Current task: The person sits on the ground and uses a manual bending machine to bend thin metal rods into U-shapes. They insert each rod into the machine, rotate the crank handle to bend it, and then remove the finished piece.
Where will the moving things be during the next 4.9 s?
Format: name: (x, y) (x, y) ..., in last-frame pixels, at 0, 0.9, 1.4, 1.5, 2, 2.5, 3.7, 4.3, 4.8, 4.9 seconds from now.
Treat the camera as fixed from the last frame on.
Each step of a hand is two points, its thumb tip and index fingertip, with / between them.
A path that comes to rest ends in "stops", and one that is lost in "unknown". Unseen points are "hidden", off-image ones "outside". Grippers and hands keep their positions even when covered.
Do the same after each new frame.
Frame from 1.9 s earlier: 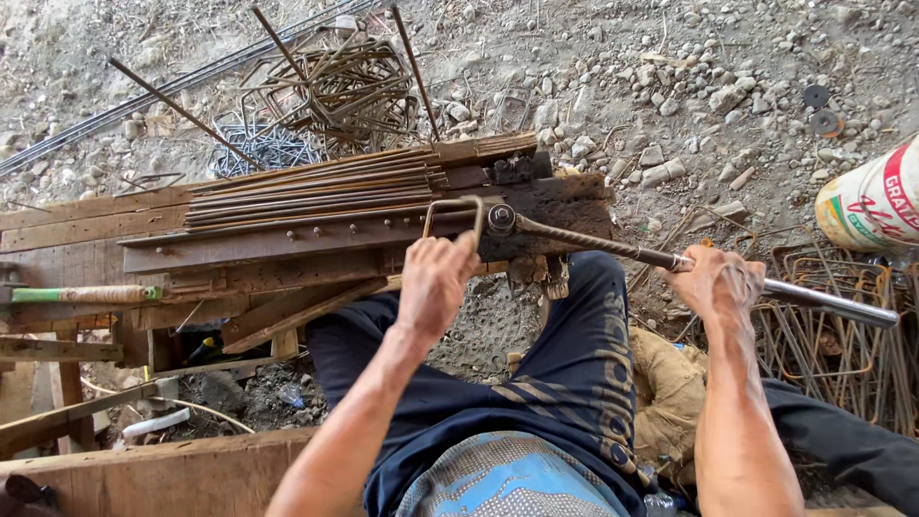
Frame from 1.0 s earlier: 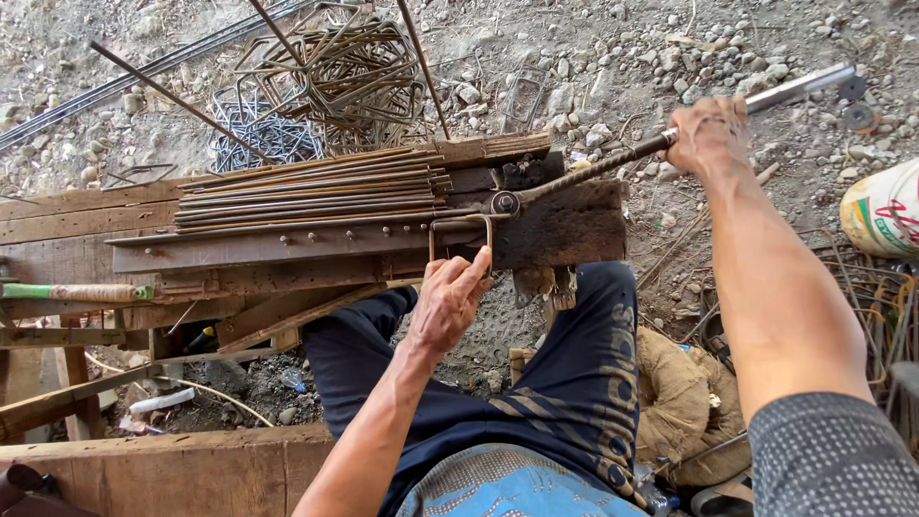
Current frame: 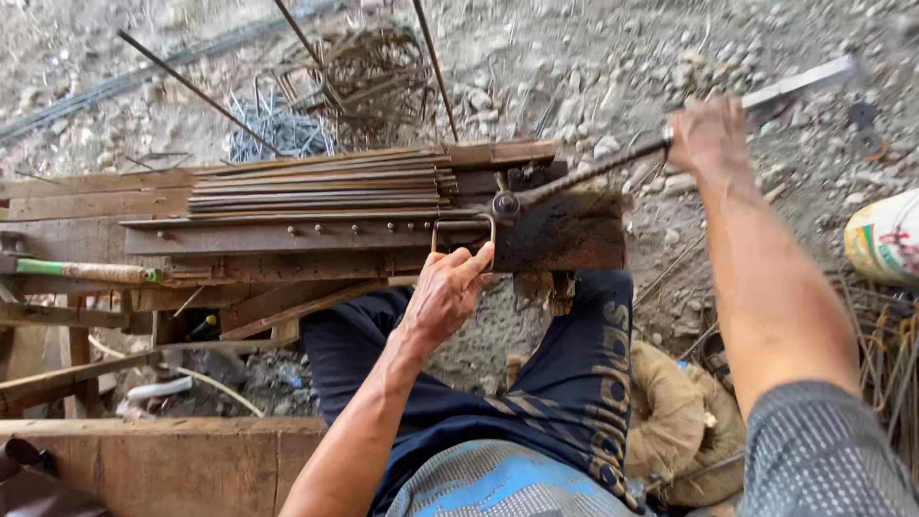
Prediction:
long metal bending lever: (672, 138) (701, 298) (680, 361) (680, 350) (702, 276) (704, 275) (701, 282) (703, 285) (703, 261) (704, 231)
thin rod bent into a rectangle: (464, 241) (463, 240) (463, 245) (462, 239) (456, 237) (469, 236) (157, 158) stops
thin metal rod: hidden hidden hidden hidden hidden hidden hidden hidden (323, 176) (355, 201)
left hand: (491, 277)/(494, 244) (493, 280)/(493, 253) (496, 274)/(493, 252) (495, 274)/(493, 253) (496, 239)/(494, 233) (476, 235)/(489, 242) (120, 203)/(111, 189) (311, 166)/(318, 163) (327, 184)/(329, 175) (355, 206)/(357, 197)
right hand: (681, 137)/(688, 148) (670, 297)/(701, 317) (657, 350)/(678, 369) (667, 353)/(677, 368) (686, 259)/(704, 294) (696, 266)/(713, 299) (694, 274)/(712, 307) (680, 272)/(708, 304) (689, 250)/(714, 272) (661, 248)/(692, 210)

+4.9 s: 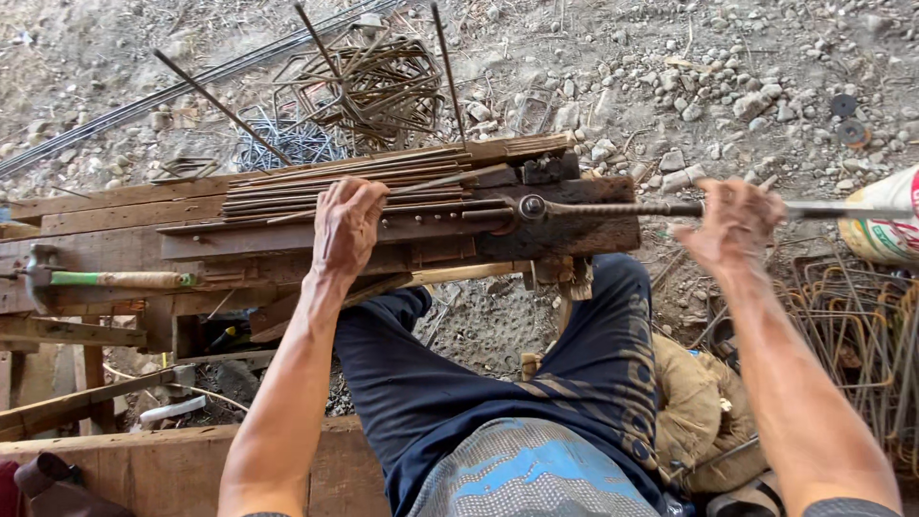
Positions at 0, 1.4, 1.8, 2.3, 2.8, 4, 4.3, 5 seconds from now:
long metal bending lever: (711, 210) (632, 107) (632, 107) (632, 107) (632, 107) (644, 103) (655, 114) (720, 277)
thin metal rod: (385, 194) (422, 209) (420, 213) (408, 213) (411, 212) (411, 209) (411, 211) (395, 210)
left hand: (385, 199)/(386, 191) (413, 216)/(419, 203) (406, 217)/(407, 214) (407, 214)/(408, 208) (404, 212)/(408, 207) (403, 210)/(408, 204) (402, 210)/(405, 205) (407, 223)/(410, 205)
right hand: (670, 229)/(697, 192) (532, 201)/(531, 205) (535, 207)/(536, 206) (531, 206)/(532, 205) (528, 204)/(529, 206) (656, 112)/(645, 88) (657, 111)/(679, 113) (697, 284)/(745, 306)

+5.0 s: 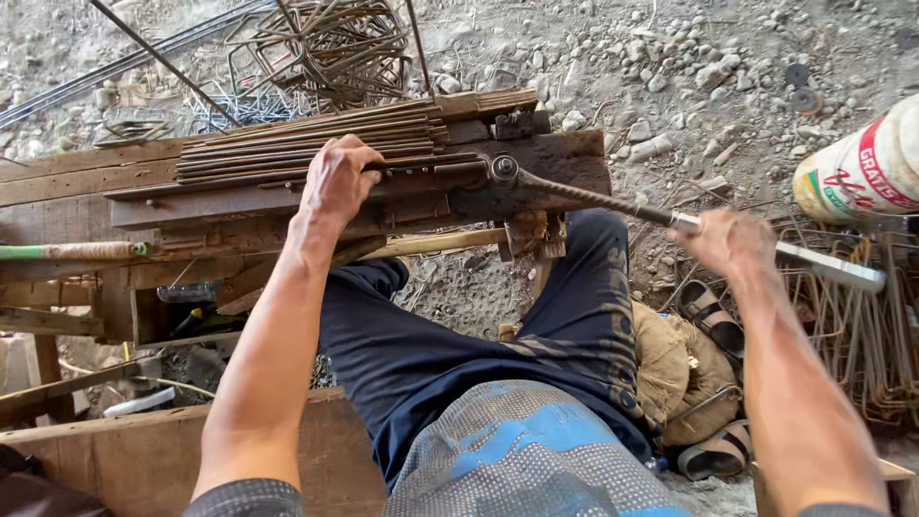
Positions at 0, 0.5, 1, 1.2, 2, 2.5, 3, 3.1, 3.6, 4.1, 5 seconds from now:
long metal bending lever: (685, 224) (678, 234) (678, 160) (605, 55) (605, 55) (605, 55) (605, 55) (605, 55) (605, 55) (603, 65) (680, 181)
thin metal rod: (366, 167) (369, 169) (377, 164) (436, 142) (558, 142) (475, 164) (492, 164) (497, 164) (514, 162) (533, 158) (515, 225)
left hand: (379, 180)/(381, 162) (378, 173)/(371, 173) (369, 180)/(370, 180) (411, 191)/(417, 183) (416, 227)/(421, 210) (413, 181)/(417, 165) (430, 187)/(432, 171) (432, 189)/(432, 172) (433, 187)/(432, 171) (431, 187)/(429, 171) (458, 222)/(450, 195)
right hand: (664, 232)/(708, 250) (665, 256)/(692, 234) (654, 183)/(679, 135) (587, 181)/(590, 155) (618, 174)/(611, 168) (574, 153)/(566, 156) (574, 158)/(568, 158) (573, 158)/(567, 158) (576, 156)/(569, 155) (602, 76)/(594, 68) (657, 195)/(694, 198)

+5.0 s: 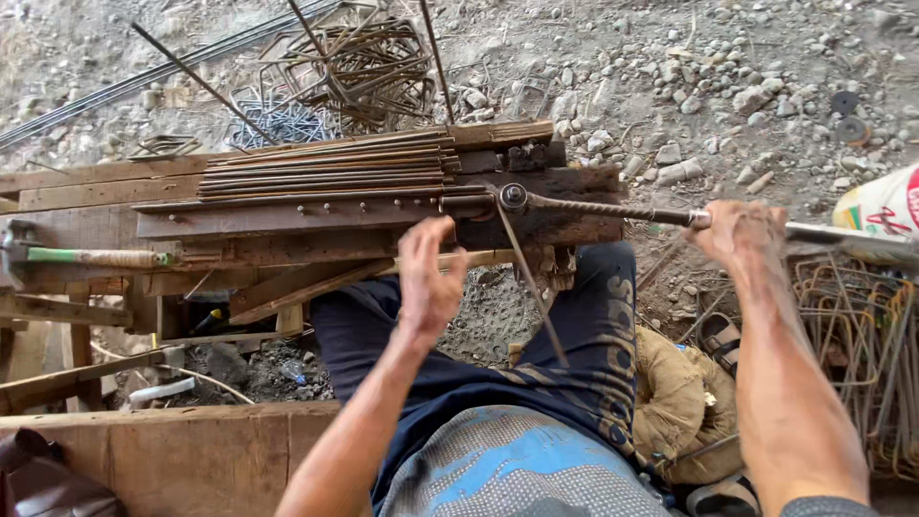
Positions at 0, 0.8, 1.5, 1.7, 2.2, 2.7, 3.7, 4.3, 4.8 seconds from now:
long metal bending lever: (701, 218) (695, 266) (697, 254) (695, 250) (698, 239) (692, 228) (692, 228) (631, 86) (643, 107)
thin metal rod: (520, 258) (494, 271) (498, 263) (498, 267) (474, 233) (481, 218) (497, 192) (511, 195) (509, 197)
left hand: (462, 251)/(456, 224) (503, 348)/(508, 349) (509, 344)/(512, 343) (512, 345)/(512, 349) (511, 315)/(509, 295) (548, 337)/(535, 326) (448, 239)/(442, 214) (441, 240)/(436, 206) (438, 241)/(433, 209)
right hand: (676, 230)/(715, 236) (674, 271)/(697, 279) (678, 253)/(700, 261) (684, 251)/(699, 261) (678, 248)/(693, 238) (512, 294)/(514, 278) (541, 194)/(537, 197) (607, 133)/(583, 101) (647, 118)/(654, 116)

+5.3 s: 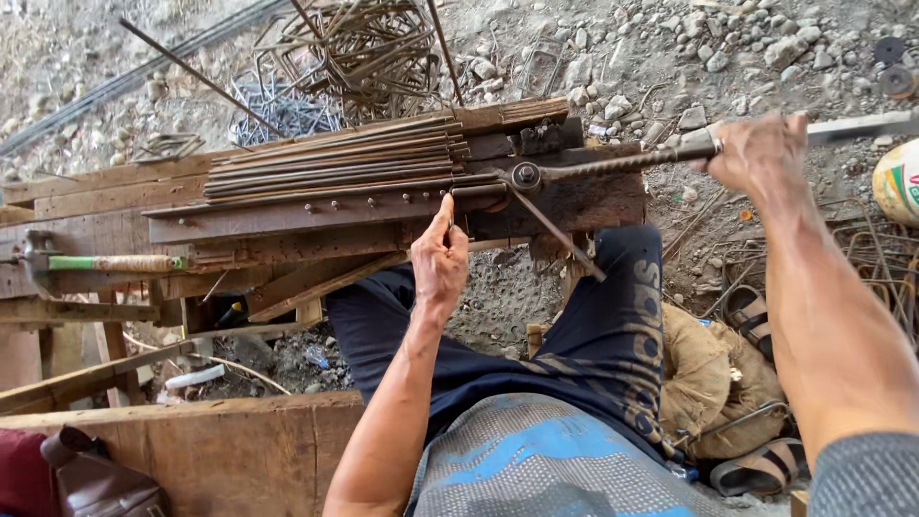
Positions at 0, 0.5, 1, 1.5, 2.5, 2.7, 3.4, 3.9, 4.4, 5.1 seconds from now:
long metal bending lever: (714, 148) (726, 235) (716, 270) (718, 228) (722, 229) (720, 229) (718, 217) (709, 149) (653, 69) (654, 76)
thin metal rod: (520, 201) (506, 209) (503, 208) (503, 204) (490, 196) (472, 158) (494, 180) (491, 187) stops
left hand: (453, 227)/(446, 194) (521, 280)/(534, 275) (507, 288)/(521, 287) (524, 287)/(530, 289) (463, 211)/(461, 206) (433, 155)/(441, 152) (505, 239)/(501, 211) (502, 243)/(502, 214) (498, 240)/(508, 210) (501, 243)/(496, 241)
right hand: (702, 150)/(732, 165) (691, 242)/(728, 249) (682, 273)/(710, 281) (692, 235)/(716, 244) (696, 224)/(718, 235) (691, 222)/(717, 236) (694, 218)/(720, 225) (704, 136)/(720, 156) (662, 54)/(664, 62) (664, 82)/(670, 76)

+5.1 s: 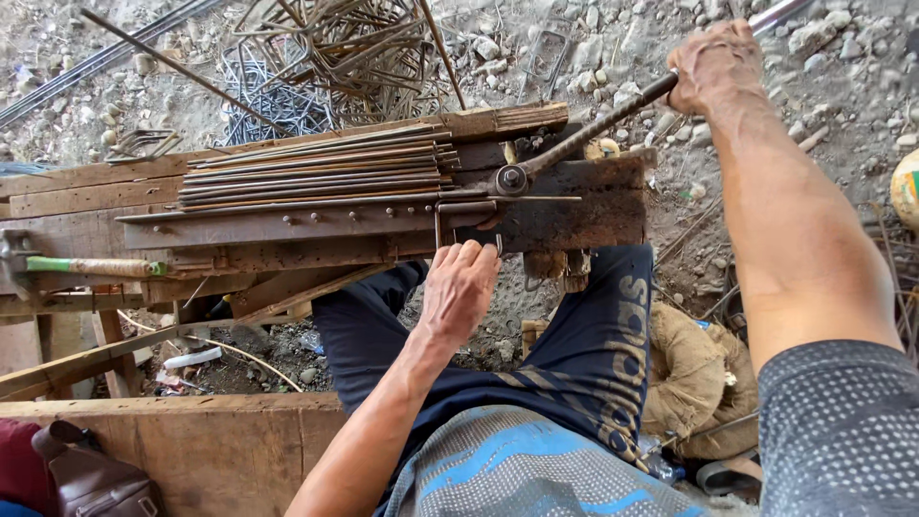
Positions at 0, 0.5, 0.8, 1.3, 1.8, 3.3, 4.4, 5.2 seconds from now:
long metal bending lever: (672, 80) (735, 191) (717, 298) (722, 291) (730, 272) (730, 176) (667, 77) (699, 340)
thin metal rod: (485, 210) (488, 212) (475, 222) (474, 220) (471, 225) (466, 230) (463, 218) (473, 220)
left hand: (496, 262)/(491, 260) (492, 260)/(491, 267) (498, 259)/(492, 263) (494, 261)/(490, 256) (468, 262)/(467, 252) (497, 267)/(481, 221) (497, 264)/(495, 224) (500, 253)/(498, 215)
right hand: (682, 85)/(690, 79) (685, 190)/(740, 210) (690, 293)/(712, 303) (691, 291)/(706, 295) (694, 272)/(716, 278) (704, 173)/(735, 185) (661, 94)/(683, 92) (660, 324)/(692, 349)

